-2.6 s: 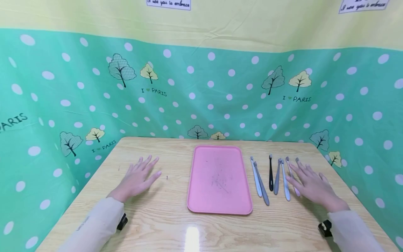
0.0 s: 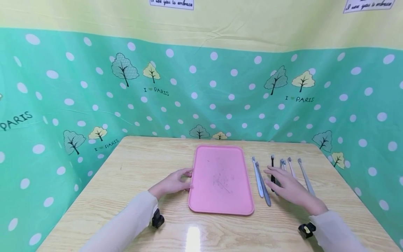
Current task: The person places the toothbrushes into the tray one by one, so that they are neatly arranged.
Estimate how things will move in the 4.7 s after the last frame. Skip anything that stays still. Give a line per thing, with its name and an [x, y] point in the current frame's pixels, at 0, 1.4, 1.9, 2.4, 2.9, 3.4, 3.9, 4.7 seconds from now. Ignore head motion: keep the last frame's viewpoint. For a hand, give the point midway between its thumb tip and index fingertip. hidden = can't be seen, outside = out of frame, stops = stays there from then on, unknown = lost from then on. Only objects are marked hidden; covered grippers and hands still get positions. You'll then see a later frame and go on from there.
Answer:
light blue toothbrush: [258, 177] [254, 177] [253, 177] [254, 175] [248, 168] [231, 168] [218, 171] [202, 172]
right hand: [264, 177] [256, 184] [253, 184] [254, 183] [248, 175] [232, 179] [217, 183] [199, 185]

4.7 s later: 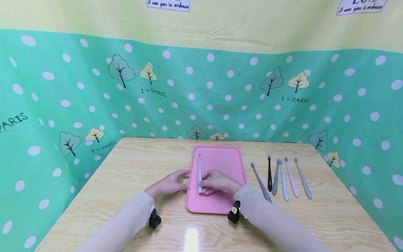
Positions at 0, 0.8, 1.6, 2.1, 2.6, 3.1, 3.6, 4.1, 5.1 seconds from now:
right hand: [196, 185] [193, 181] [192, 181] [192, 182] [196, 180] [210, 180] [226, 182] [240, 183] [263, 191]

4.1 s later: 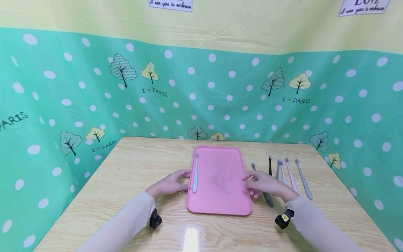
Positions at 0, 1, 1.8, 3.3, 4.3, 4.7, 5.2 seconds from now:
gray toothbrush: [262, 185] [262, 184] [262, 185] [238, 173] [213, 174] [206, 175] [204, 175]
right hand: [241, 184] [264, 192] [262, 194] [238, 183] [212, 184] [204, 185] [200, 185]

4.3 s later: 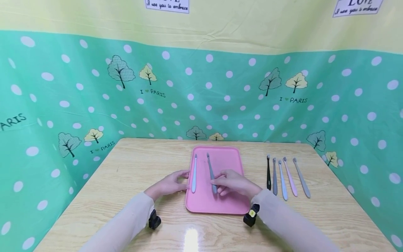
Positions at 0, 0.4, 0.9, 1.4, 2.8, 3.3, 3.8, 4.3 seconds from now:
gray toothbrush: [212, 174] [205, 175] [202, 174] stops
right hand: [210, 183] [203, 184] [199, 185] [198, 184] [197, 180] [200, 179] [210, 179] [227, 176]

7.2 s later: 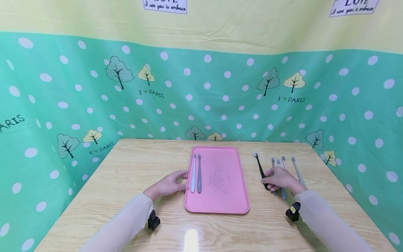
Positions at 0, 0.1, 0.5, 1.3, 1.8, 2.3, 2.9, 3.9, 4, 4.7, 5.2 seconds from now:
black toothbrush: [262, 172] [262, 172] [262, 171] [253, 167] [242, 166] [227, 169] [214, 171] [206, 174] stops
right hand: [263, 180] [263, 181] [263, 179] [254, 175] [242, 175] [227, 179] [213, 181] [204, 186] [204, 186] [203, 185] [204, 182]

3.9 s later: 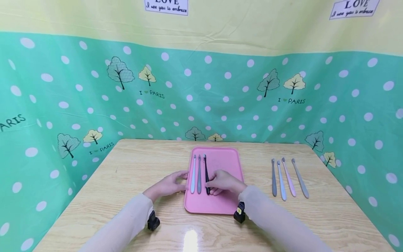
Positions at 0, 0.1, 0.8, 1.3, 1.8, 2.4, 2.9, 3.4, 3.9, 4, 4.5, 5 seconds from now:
right hand: [204, 186] [204, 186] [203, 185] [204, 182] [204, 182] [204, 182] [206, 181] [213, 178] [229, 175] [232, 175] [249, 176] [265, 180]

